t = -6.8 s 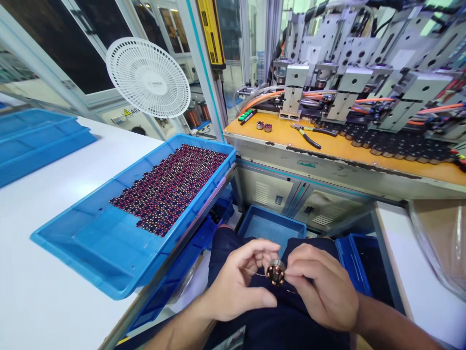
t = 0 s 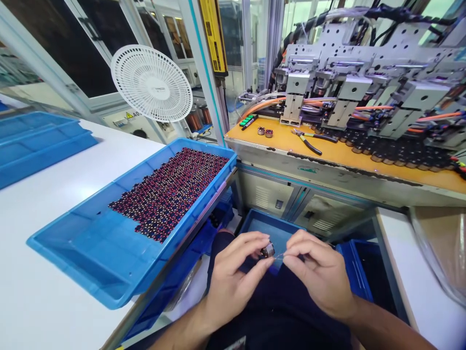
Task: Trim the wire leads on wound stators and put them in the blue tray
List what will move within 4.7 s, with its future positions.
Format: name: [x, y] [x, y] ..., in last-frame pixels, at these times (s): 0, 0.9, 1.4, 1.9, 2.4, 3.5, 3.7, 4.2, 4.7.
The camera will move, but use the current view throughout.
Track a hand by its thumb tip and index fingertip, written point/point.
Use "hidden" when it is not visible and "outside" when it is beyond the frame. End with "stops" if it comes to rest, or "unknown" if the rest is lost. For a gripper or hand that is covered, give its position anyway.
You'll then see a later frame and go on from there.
copper-wound stator ring: [267, 251] [268, 255] [260, 252] [229, 238] [241, 238] [252, 243] [253, 244] [255, 252] [253, 254]
green and black cutting pliers: [308, 140] [308, 140] [308, 140] [305, 139] [310, 224] [283, 278] [283, 273] [288, 283] [285, 282]
left hand: [269, 259]/[273, 244] [268, 264]/[276, 255] [259, 262]/[267, 257] [230, 247]/[233, 241] [241, 247]/[245, 241] [253, 254]/[258, 248] [253, 254]/[257, 249] [253, 262]/[238, 252] [249, 265]/[240, 258]
right hand: [284, 253]/[286, 262] [301, 268]/[287, 260] [282, 207]/[285, 213] [298, 147]/[309, 147] [306, 235]/[300, 211] [287, 307]/[269, 266] [283, 303]/[269, 267] [304, 322]/[287, 270] [300, 323]/[285, 271]

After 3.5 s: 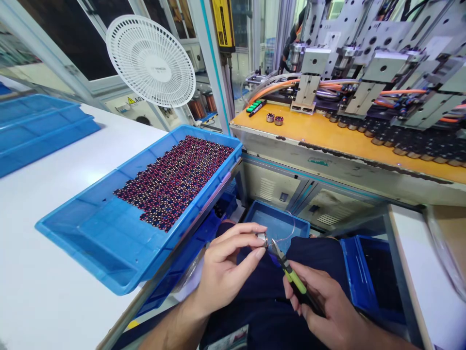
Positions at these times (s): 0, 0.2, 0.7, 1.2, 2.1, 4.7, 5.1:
copper-wound stator ring: [261, 240] [262, 241] [265, 249] [262, 252] [262, 249] [128, 212] hidden
green and black cutting pliers: [293, 276] [292, 271] [298, 282] [294, 282] [296, 274] hidden [323, 127]
left hand: [262, 251]/[268, 245] [262, 251]/[267, 247] [262, 260]/[247, 250] [257, 262]/[249, 256] [260, 259]/[249, 247] [143, 206]/[138, 200] [251, 128]/[247, 111]
right hand: [296, 306]/[278, 264] [292, 302]/[277, 263] [314, 323]/[299, 271] [310, 324]/[297, 271] [306, 305]/[282, 259] unknown

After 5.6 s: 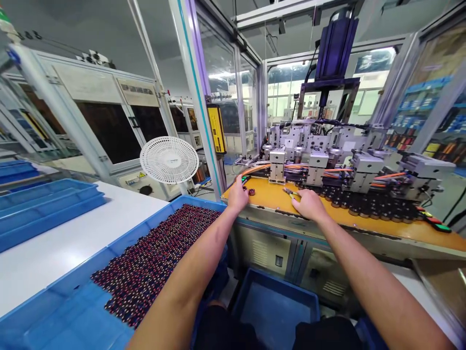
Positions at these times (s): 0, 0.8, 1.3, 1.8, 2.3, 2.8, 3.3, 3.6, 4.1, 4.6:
copper-wound stator ring: [243, 195] [224, 203] [237, 318] [248, 339] outside outside [259, 348] outside outside outside
left hand: [252, 186]/[247, 179] [234, 202]/[225, 190] [236, 334]/[222, 292] outside/[237, 299] outside/[244, 318] outside/[248, 317] outside/[257, 337] outside/[263, 339] outside outside
right hand: [291, 199]/[297, 198] [292, 199]/[296, 197] [271, 327]/[244, 312] outside outside [266, 342]/outside [272, 347]/outside [269, 346]/outside outside outside

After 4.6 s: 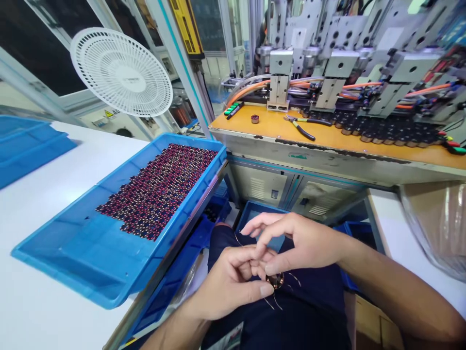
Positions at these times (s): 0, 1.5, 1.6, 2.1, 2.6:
copper-wound stator ring: [275, 279] [263, 271] [263, 273] [259, 277] [262, 278]
left hand: [276, 293]/[281, 268] [268, 301]/[268, 257] [268, 302]/[270, 261] [261, 306]/[268, 268] [261, 307]/[270, 270]
right hand: [262, 277]/[256, 265] [274, 268]/[280, 283] [272, 270]/[279, 285] [289, 267]/[285, 263] [277, 280]/[275, 281]

